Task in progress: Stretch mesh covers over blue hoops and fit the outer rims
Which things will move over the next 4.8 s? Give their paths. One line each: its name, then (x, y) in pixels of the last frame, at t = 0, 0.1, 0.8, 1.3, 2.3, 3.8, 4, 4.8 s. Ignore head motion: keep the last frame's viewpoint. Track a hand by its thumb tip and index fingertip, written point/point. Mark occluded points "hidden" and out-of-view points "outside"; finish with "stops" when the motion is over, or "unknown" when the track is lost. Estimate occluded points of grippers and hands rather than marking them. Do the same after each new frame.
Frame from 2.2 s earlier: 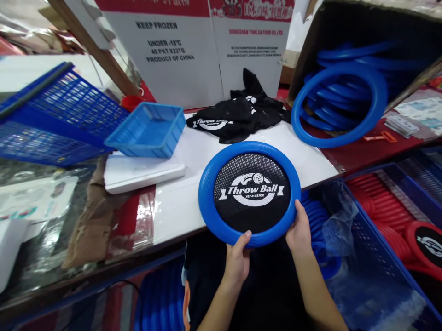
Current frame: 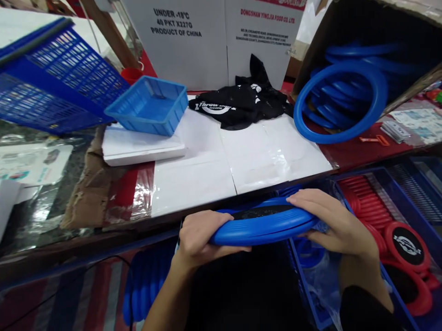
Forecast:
blue hoop with black Throw Ball mesh: (261, 223) (257, 227) (239, 231) (266, 228) (260, 228) (271, 228) (275, 231) (272, 229)
left hand: (250, 238)/(236, 222) (249, 241)/(236, 224) (183, 237)/(196, 217) (261, 247)/(270, 216) (229, 250)/(237, 220) (280, 256)/(287, 221) (280, 251)/(289, 222) (254, 256)/(260, 218)
right hand: (300, 231)/(289, 202) (289, 244)/(275, 215) (304, 226)/(288, 210) (292, 240)/(276, 222) (295, 240)/(278, 207) (290, 239)/(283, 225) (289, 251)/(279, 226) (297, 243)/(287, 221)

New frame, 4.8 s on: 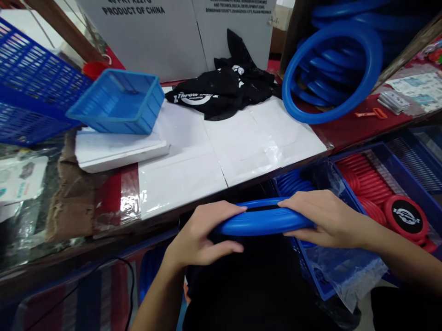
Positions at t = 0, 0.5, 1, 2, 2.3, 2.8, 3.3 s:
blue hoop with black Throw Ball mesh: (261, 219) (261, 214) (252, 205) (241, 220) (261, 216) (267, 221) (266, 214)
left hand: (244, 248)/(248, 210) (257, 227)/(262, 201) (227, 239)/(224, 197) (155, 233)/(201, 211) (263, 238)/(263, 207) (267, 235)/(270, 213) (261, 227)/(263, 205)
right hand: (288, 230)/(277, 209) (273, 223)/(270, 204) (286, 204)/(277, 188) (287, 227)/(274, 204) (277, 236)/(265, 205) (279, 239)/(271, 215) (275, 229)/(267, 205)

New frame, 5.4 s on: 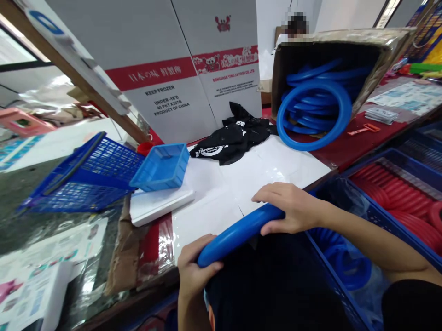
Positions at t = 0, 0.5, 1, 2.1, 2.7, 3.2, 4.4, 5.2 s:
blue hoop with black Throw Ball mesh: (242, 234) (250, 232) (260, 245) (265, 227) (263, 236) (267, 228) (272, 220) (267, 221)
left hand: (222, 265)/(217, 243) (242, 267)/(233, 228) (257, 262)/(249, 239) (242, 252)/(242, 229) (254, 247)/(250, 231) (253, 240)/(247, 227) (219, 222)/(224, 220) (240, 245)/(231, 239)
right hand: (261, 231)/(254, 203) (275, 226)/(277, 211) (279, 261)/(273, 233) (293, 220)/(284, 202) (279, 242)/(266, 217) (287, 233)/(280, 215) (298, 184)/(293, 179) (304, 202)/(295, 183)

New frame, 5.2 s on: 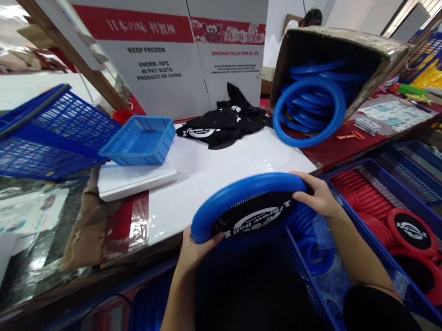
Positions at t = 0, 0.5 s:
blue hoop with black Throw Ball mesh: (250, 210) (257, 229)
left hand: (220, 230)/(211, 224) (221, 215)/(206, 197)
right hand: (289, 194)/(283, 175) (279, 184)/(272, 177)

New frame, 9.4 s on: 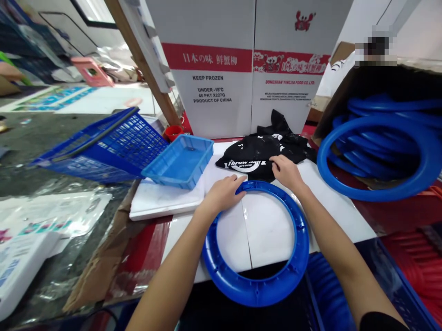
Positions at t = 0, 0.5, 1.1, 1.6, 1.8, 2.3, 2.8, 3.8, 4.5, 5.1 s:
black Throw Ball mesh cover: (252, 160) (273, 161) (245, 181) (246, 202) (255, 195) (246, 203) (222, 207) (257, 232) (254, 226) (254, 232)
left hand: (242, 191)/(246, 178) (246, 189)/(248, 180) (254, 177)/(247, 169) (259, 174)/(246, 170) (255, 176)/(248, 167) (246, 198)/(233, 200) (233, 184)/(223, 193) (234, 207)/(238, 216) (251, 198)/(248, 198) (251, 206)/(247, 205)
right hand: (271, 164)/(265, 161) (284, 155)/(285, 150) (266, 174)/(259, 171) (257, 197)/(260, 190) (272, 177)/(275, 178) (267, 203)/(267, 208) (254, 189)/(251, 185) (263, 219)/(255, 204) (258, 207)/(259, 203) (263, 195)/(261, 197)

